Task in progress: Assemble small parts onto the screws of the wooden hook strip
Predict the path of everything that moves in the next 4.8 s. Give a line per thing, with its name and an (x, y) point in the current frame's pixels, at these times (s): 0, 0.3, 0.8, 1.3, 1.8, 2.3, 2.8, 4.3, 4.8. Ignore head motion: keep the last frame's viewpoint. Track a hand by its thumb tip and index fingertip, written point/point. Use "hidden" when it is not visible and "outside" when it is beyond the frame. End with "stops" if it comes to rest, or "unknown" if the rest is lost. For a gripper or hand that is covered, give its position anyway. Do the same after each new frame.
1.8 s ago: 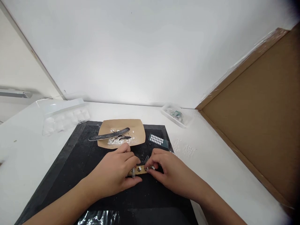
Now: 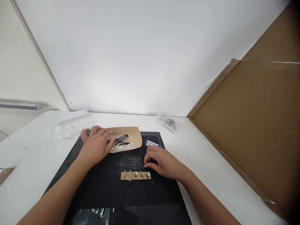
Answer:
black curved nail file: (112, 139) (111, 140) (116, 136) (129, 150) (130, 152) (128, 152) (129, 155) (129, 152) (129, 151)
clear artificial nail tip: (144, 165) (146, 153) (147, 145) (147, 145) (145, 147) (141, 145) (141, 146) (138, 144) (137, 143)
left hand: (113, 138)/(112, 134) (114, 141)/(113, 141) (115, 138)/(114, 140) (134, 155)/(135, 154) (132, 155)/(130, 161) (131, 154)/(134, 157) (133, 161)/(138, 155) (135, 151)/(133, 167) (133, 151)/(129, 166)
right hand: (146, 164)/(146, 165) (149, 151)/(147, 150) (148, 146)/(148, 146) (149, 142)/(147, 139) (147, 145)/(146, 145) (144, 145)/(144, 148) (143, 144)/(143, 148) (140, 143)/(142, 150) (138, 143)/(141, 151)

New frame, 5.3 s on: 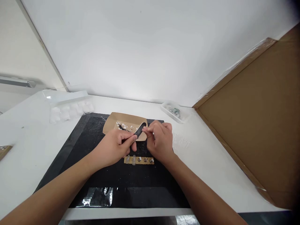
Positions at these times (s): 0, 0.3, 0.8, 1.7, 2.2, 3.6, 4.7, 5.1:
black curved nail file: (135, 136) (135, 136) (135, 136) (130, 132) (120, 128) (116, 135) stops
clear artificial nail tip: (143, 129) (144, 128) (142, 130) (144, 127) (143, 133) (148, 150) (149, 160) (147, 160)
left hand: (138, 137)/(133, 151) (139, 138)/(134, 152) (136, 138)/(133, 152) (125, 136)/(129, 131) (125, 130)/(127, 125) (147, 149)/(148, 146) (141, 150)/(143, 153) (142, 160)/(141, 164)
right hand: (145, 128)/(148, 136) (146, 127)/(148, 135) (144, 128)/(147, 137) (147, 126)/(149, 132) (146, 132)/(150, 137) (144, 150)/(154, 153) (144, 174)/(151, 156) (143, 172)/(149, 156)

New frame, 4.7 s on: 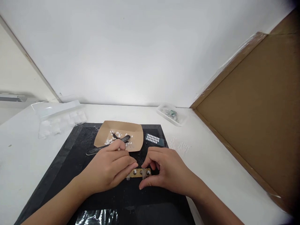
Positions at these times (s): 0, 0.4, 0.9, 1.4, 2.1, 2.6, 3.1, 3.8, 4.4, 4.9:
small metal peg with white adhesive pad: (149, 173) (149, 173) (149, 173) (149, 173) (149, 173) (149, 173) (149, 173) (149, 172) (148, 170) (150, 160)
left hand: (134, 164)/(136, 167) (135, 174)/(135, 180) (136, 178)/(139, 180) (137, 180)/(135, 184) (137, 178)/(143, 177) (143, 179)/(144, 175) (144, 173)/(141, 177) (145, 178)/(148, 165) (138, 176)/(141, 164) (143, 177)/(144, 165)
right hand: (139, 191)/(146, 168) (138, 188)/(145, 168) (139, 182)/(146, 168) (139, 179)/(145, 168) (138, 186)/(145, 168) (144, 168)/(147, 139) (148, 184)/(149, 162) (147, 178)/(151, 172) (148, 175)/(151, 172) (146, 161)/(148, 160)

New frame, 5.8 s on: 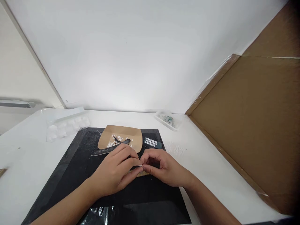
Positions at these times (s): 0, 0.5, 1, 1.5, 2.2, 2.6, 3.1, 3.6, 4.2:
small metal peg with white adhesive pad: (141, 166) (142, 167) (142, 169) (142, 172) (141, 166) (141, 165) (141, 164) (139, 166) (138, 169)
left hand: (138, 167)/(142, 165) (138, 168)/(142, 167) (137, 169)/(142, 167) (135, 172)/(141, 172) (137, 169)/(140, 163) (138, 167)/(141, 163) (136, 165)/(142, 163) (135, 165)/(139, 163) (135, 167)/(134, 170)
right hand: (141, 166)/(142, 168) (141, 171)/(141, 170) (142, 171)/(143, 172) (142, 176)/(141, 172) (146, 166)/(144, 166) (145, 166)/(144, 164) (144, 165)/(144, 163) (138, 173)/(143, 171) (137, 178)/(144, 176)

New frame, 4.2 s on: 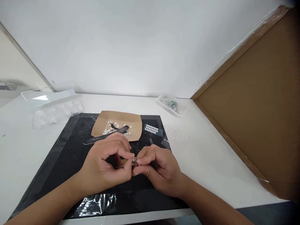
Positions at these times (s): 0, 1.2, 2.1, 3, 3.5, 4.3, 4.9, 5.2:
small metal peg with white adhesive pad: (135, 161) (134, 162) (141, 156) (137, 156) (136, 159) (137, 160) stops
left hand: (132, 158)/(130, 162) (130, 164)/(127, 165) (135, 158)/(136, 154) (132, 159)/(135, 158) (131, 164)/(132, 163) (137, 164)/(136, 165) (138, 162)/(137, 164) (139, 162)/(138, 166)
right hand: (133, 171)/(142, 169) (134, 175)/(142, 169) (146, 153)/(152, 157) (140, 159)/(148, 159) (140, 158)/(147, 160) (141, 156)/(143, 156) (139, 157)/(138, 156) (137, 162)/(137, 162)

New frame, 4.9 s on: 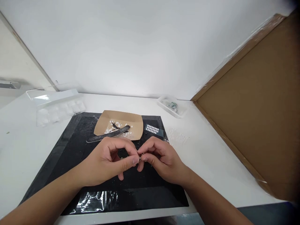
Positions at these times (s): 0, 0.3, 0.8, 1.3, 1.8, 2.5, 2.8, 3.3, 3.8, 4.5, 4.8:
small metal peg with white adhesive pad: (140, 158) (141, 158) (140, 151) (140, 147) (144, 141) (146, 156) stops
left hand: (141, 159)/(139, 162) (141, 159)/(140, 163) (140, 151)/(140, 154) (114, 123)/(115, 125) (109, 119)/(113, 113) (136, 165)/(140, 152) (135, 160)/(139, 153) (137, 166)/(137, 155) (117, 127)/(118, 127) (116, 131)/(115, 129) (118, 132)/(115, 133)
right hand: (141, 154)/(140, 154) (139, 159)/(139, 160) (138, 151)/(136, 152) (140, 148)/(140, 149) (145, 141)/(145, 143) (147, 158)/(148, 158) (148, 160)/(150, 159) (147, 163)/(148, 158) (154, 134)/(155, 138) (150, 147)/(150, 140) (149, 144)/(149, 141)

